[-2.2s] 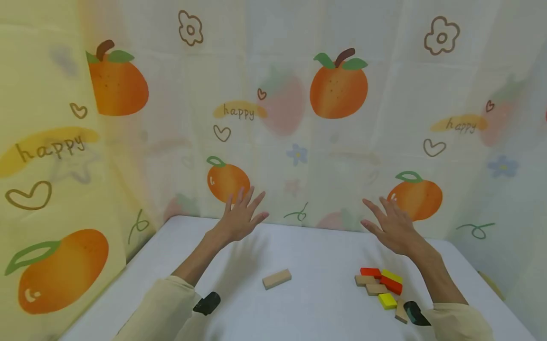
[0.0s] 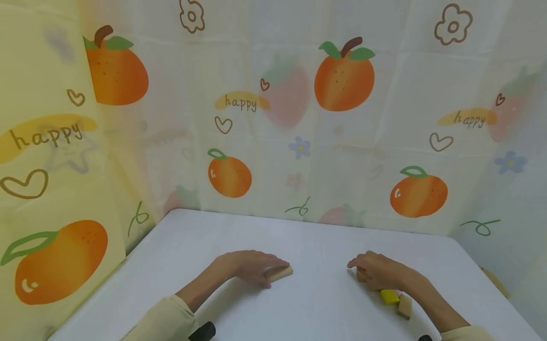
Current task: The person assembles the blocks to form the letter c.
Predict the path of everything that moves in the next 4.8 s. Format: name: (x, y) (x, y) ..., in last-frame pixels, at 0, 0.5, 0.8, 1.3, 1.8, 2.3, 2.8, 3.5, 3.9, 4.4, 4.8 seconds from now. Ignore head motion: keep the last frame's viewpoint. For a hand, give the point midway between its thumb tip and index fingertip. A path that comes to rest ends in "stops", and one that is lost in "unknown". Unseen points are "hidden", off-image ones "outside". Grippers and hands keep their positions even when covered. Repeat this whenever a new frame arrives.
long plain wooden block: (279, 274) (289, 279) (295, 286) stops
short plain wooden block: (362, 275) (355, 272) (339, 273) (325, 274) (316, 268) (312, 267) stops
left hand: (274, 274) (280, 290) (288, 294) (296, 291) (293, 290) (291, 290) (290, 288) (289, 287) (289, 287) (293, 279) (293, 277)
right hand: (348, 272) (343, 268) (331, 268) (313, 271) (308, 264) (304, 265) (303, 267) (304, 267) (304, 268) (312, 256) (325, 241)

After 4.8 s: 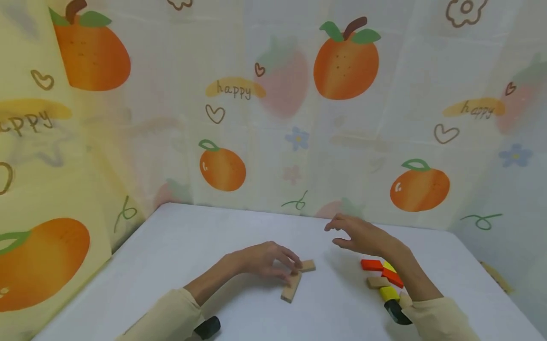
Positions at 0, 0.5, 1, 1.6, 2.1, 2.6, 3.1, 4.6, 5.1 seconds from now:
red block: (371, 265) (371, 265) (371, 265) (371, 265) (371, 265) (369, 264) (368, 259) (301, 300) (289, 313)
right hand: (324, 239) (328, 238) (339, 237) (359, 256) (361, 263) (360, 268) (359, 263) (298, 304) (288, 318)

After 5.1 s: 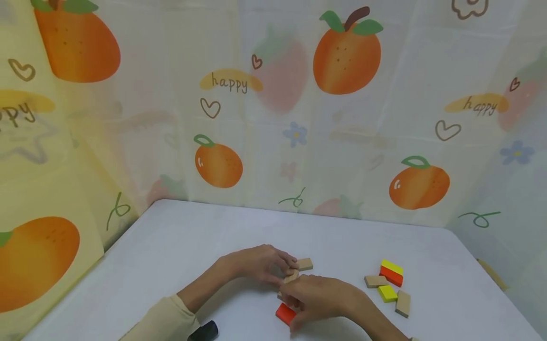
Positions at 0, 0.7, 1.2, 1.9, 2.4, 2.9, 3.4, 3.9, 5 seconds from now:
right hand: (285, 319) (280, 320) (276, 317) (275, 318) (276, 319) (276, 319) (276, 319) (276, 319) (339, 246)

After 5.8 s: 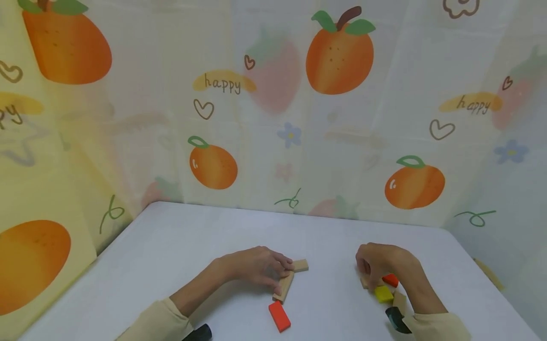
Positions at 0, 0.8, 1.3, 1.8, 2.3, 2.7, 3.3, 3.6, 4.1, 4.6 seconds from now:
short plain wooden block: (365, 278) (352, 268) (338, 265) (320, 265) stops
right hand: (359, 281) (345, 270) (331, 264) (313, 263) stops

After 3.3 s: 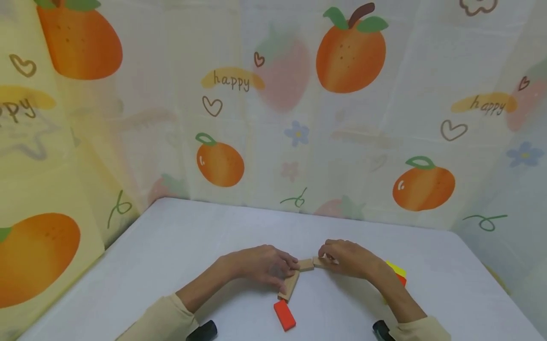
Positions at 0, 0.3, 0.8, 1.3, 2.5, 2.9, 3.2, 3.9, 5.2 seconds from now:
yellow block: (397, 269) (397, 269) (397, 269) (397, 269) (392, 266) (392, 263) (393, 263) (389, 256) (309, 338)
right hand: (316, 263) (317, 262) (316, 262) (316, 260) (384, 266) (384, 264) (384, 258) (384, 258) (307, 335)

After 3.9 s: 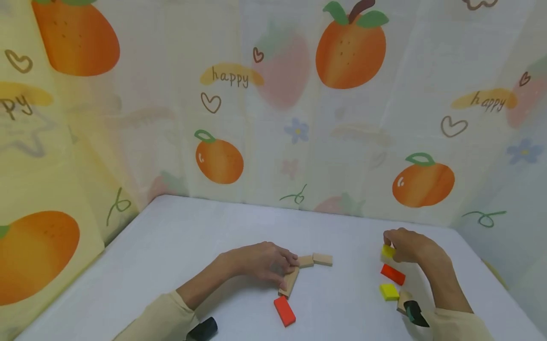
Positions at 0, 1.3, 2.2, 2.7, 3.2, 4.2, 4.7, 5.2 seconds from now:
yellow block: (389, 253) (309, 334) (301, 331) (300, 331) (298, 331) (303, 332) stops
right hand: (383, 255) (307, 332) (303, 333) (300, 335) (301, 333) (308, 312) (343, 265) (380, 263)

